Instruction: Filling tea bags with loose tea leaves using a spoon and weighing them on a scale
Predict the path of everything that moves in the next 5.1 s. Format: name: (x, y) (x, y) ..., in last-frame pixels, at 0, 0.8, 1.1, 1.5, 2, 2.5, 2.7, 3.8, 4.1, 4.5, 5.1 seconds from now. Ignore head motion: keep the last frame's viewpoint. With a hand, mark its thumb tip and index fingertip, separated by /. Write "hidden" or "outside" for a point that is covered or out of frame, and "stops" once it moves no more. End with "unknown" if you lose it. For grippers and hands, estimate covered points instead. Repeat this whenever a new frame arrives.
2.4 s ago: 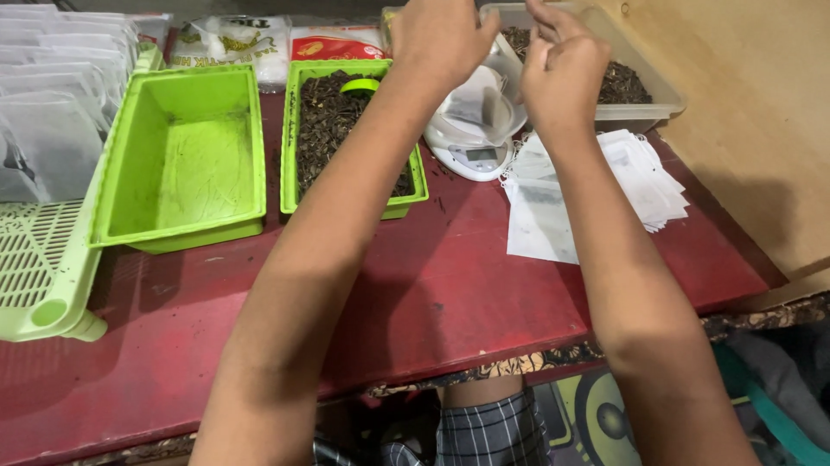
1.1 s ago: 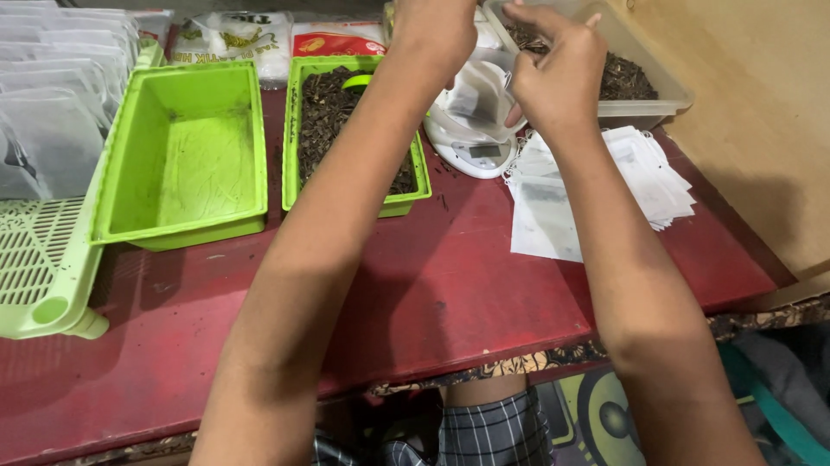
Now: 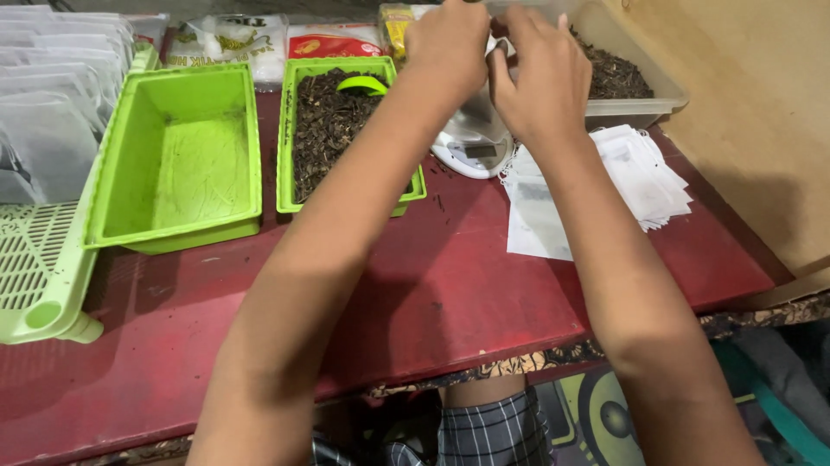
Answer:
filled white tea bag: (480, 97) (485, 79) (481, 0) (255, 77) outside outside outside hidden hidden hidden outside
white drawstring tea bag: hidden hidden hidden hidden hidden hidden hidden hidden (612, 166) (643, 162) (615, 171)
left hand: (477, 56)/(477, 39) (479, 46)/(470, 30) outside (246, 47)/(209, 59) outside outside outside (263, 59)/(253, 78) (560, 168)/(570, 149) (613, 188)/(611, 178) (586, 139)/(582, 139)
right hand: (507, 52)/(502, 39) (504, 26)/(512, 70) (490, 8)/outside (266, 32)/(271, 9) outside outside outside (600, 119)/(583, 107) (646, 160)/(641, 136) (655, 154)/(677, 120) (628, 162)/(645, 139)

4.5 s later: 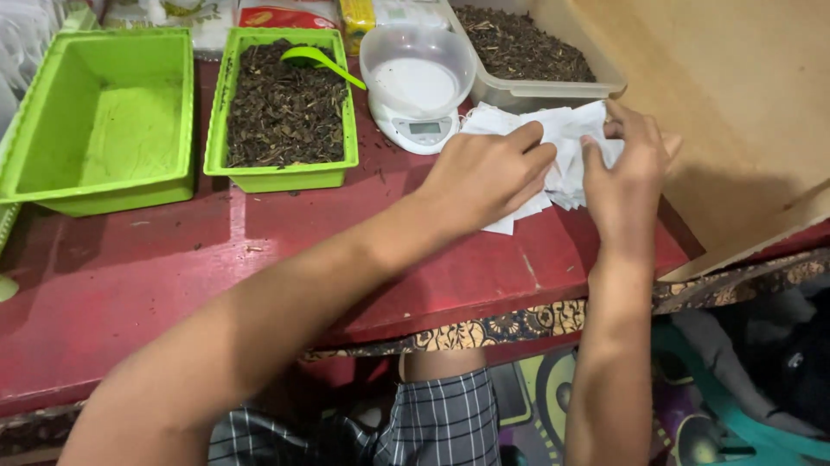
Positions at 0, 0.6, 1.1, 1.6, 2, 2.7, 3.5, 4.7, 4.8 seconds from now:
white drawstring tea bag: (573, 145) (537, 150) (217, 78) (192, 77) (202, 87) (168, 59) (206, 90) (223, 114) (223, 113)
green plastic spoon: (323, 60) (323, 60) (323, 60) (323, 60) (323, 60) (308, 62) (316, 73) (266, 26) (266, 26)
left hand: (540, 168)/(539, 159) (507, 118)/(502, 117) (197, 21)/outside (156, 23)/(156, 38) (173, 56)/(177, 49) (123, 12)/(138, 26) (178, 36)/(202, 68) (203, 48)/(223, 79) (204, 48)/(222, 74)
right hand: (589, 140)/(608, 107) (553, 143)/(568, 121) (385, 72)/(396, 51) (315, 72)/(338, 51) (328, 80)/(334, 62) (334, 56)/(339, 67) (360, 71)/(339, 60) (252, 89)/(245, 75) (256, 96)/(248, 80)

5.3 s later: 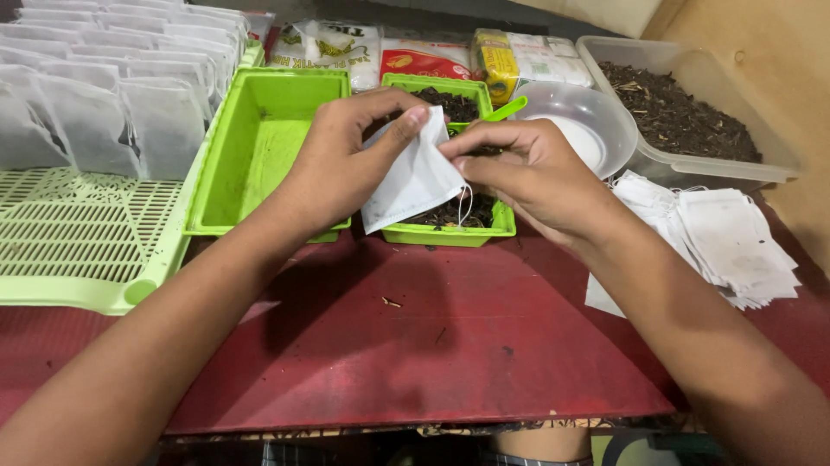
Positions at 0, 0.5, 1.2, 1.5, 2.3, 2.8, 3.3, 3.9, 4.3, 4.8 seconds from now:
white drawstring tea bag: (415, 172) (434, 160) (433, 153) (410, 142) (398, 116) (401, 114) (409, 123) (416, 138) (415, 143) (420, 149)
green plastic spoon: (506, 110) (506, 110) (506, 110) (484, 124) (481, 142) (484, 144) (494, 130) (508, 116) (509, 120) (500, 129)
left hand: (424, 111)/(437, 119) (461, 198)/(461, 94) (452, 177)/(470, 100) (433, 141)/(438, 87) (384, 116)/(415, 94) (393, 117)/(405, 75) (405, 124)/(422, 101) (422, 154)/(431, 94) (428, 155)/(437, 94) (438, 162)/(449, 99)
right hand: (452, 167)/(436, 150) (464, 158)/(457, 140) (465, 154)/(459, 143) (511, 107)/(501, 98) (508, 136)/(500, 133) (516, 126)/(504, 136) (538, 105)/(522, 114) (566, 86)/(555, 103) (565, 84)/(547, 100) (547, 90)/(528, 109)

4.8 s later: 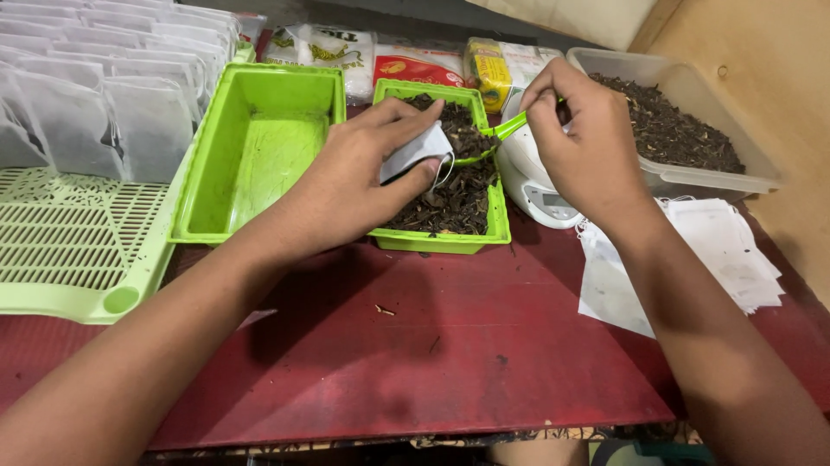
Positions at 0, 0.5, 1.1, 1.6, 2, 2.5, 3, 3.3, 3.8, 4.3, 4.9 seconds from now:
white drawstring tea bag: (416, 153) (419, 155) (423, 159) (430, 152) (432, 153) (430, 154) (422, 165) (420, 151) (423, 137) (418, 133) (378, 118)
green plastic spoon: (498, 133) (494, 131) (495, 133) (509, 125) (504, 132) (503, 116) (495, 120) (485, 107) (462, 89) (483, 51) (475, 134)
left hand: (435, 166)/(446, 103) (439, 187)/(431, 72) (437, 189)/(438, 114) (434, 187)/(429, 85) (426, 188)/(435, 95) (442, 149)/(435, 83) (440, 159)/(435, 74) (435, 158)/(412, 70) (437, 147)/(443, 131) (431, 135)/(437, 110) (393, 95)/(387, 83)
right hand: (543, 97)/(523, 115) (535, 100)/(514, 113) (539, 101)/(512, 112) (566, 87)/(544, 102) (552, 96)/(531, 112) (557, 88)/(534, 97) (546, 91)/(522, 103) (529, 82)/(502, 76) (519, 78)/(512, 75) (549, 48)/(545, 47) (529, 116)/(508, 112)

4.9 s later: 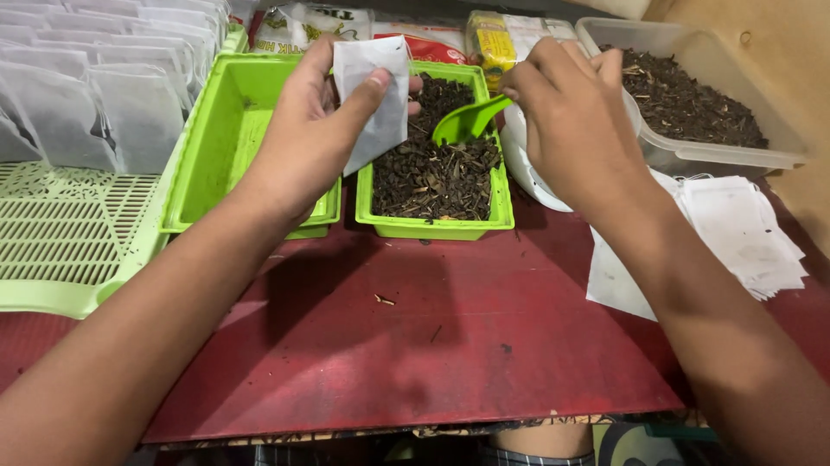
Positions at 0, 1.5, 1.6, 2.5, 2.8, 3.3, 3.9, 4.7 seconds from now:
white drawstring tea bag: (372, 101) (455, 105) (441, 82) (432, 60) (427, 69) (438, 86) (440, 109) (450, 117)
green plastic spoon: (477, 115) (526, 95) (526, 95) hidden hidden hidden hidden hidden
left hand: (387, 75)/(381, 62) (444, 148)/(438, 137) (439, 131)/(438, 90) (427, 123)/(431, 99) (439, 134)/(441, 101) (440, 143)/(439, 119) (442, 147)/(432, 149) (439, 146)/(448, 126)
right hand: (535, 94)/(512, 90) (479, 94)/(490, 100) (484, 89)/(486, 81) (464, 119)/(474, 131) (459, 126)/(482, 139) (454, 140)/(453, 131) (458, 147)/(463, 142) (461, 138)/(454, 128)

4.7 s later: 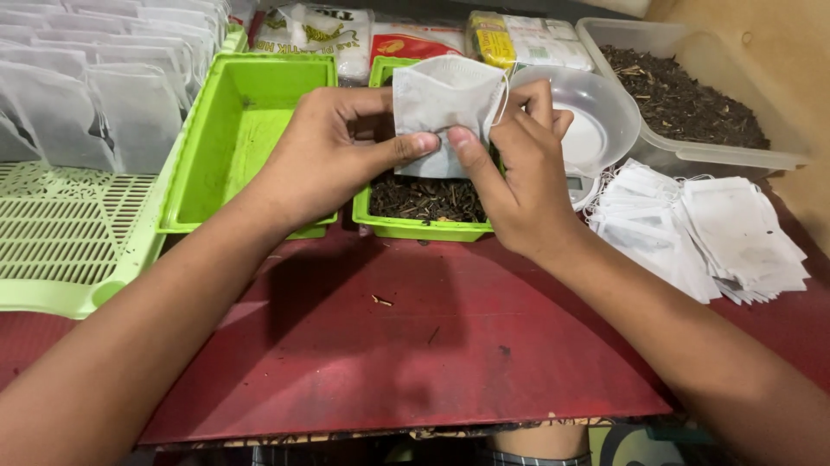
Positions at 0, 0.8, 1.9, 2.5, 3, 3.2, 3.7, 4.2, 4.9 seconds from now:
white drawstring tea bag: (446, 116) (430, 125) (437, 82) (453, 69) (409, 94) (422, 79) (450, 67) stops
left hand: (434, 145)/(444, 126) (434, 138)/(443, 110) (435, 134)/(433, 111) (433, 135)/(432, 128) (441, 153)/(437, 106) (435, 150)/(431, 160) (429, 123)/(430, 123) (434, 134)/(443, 97) (436, 143)/(433, 131)
right hand: (456, 137)/(450, 127) (466, 144)/(477, 157) (449, 151)/(456, 152) (455, 146)/(477, 151) (461, 140)/(477, 159) (460, 149)/(462, 152) (467, 141)/(446, 120) (462, 141)/(466, 144) (458, 138)/(453, 132)

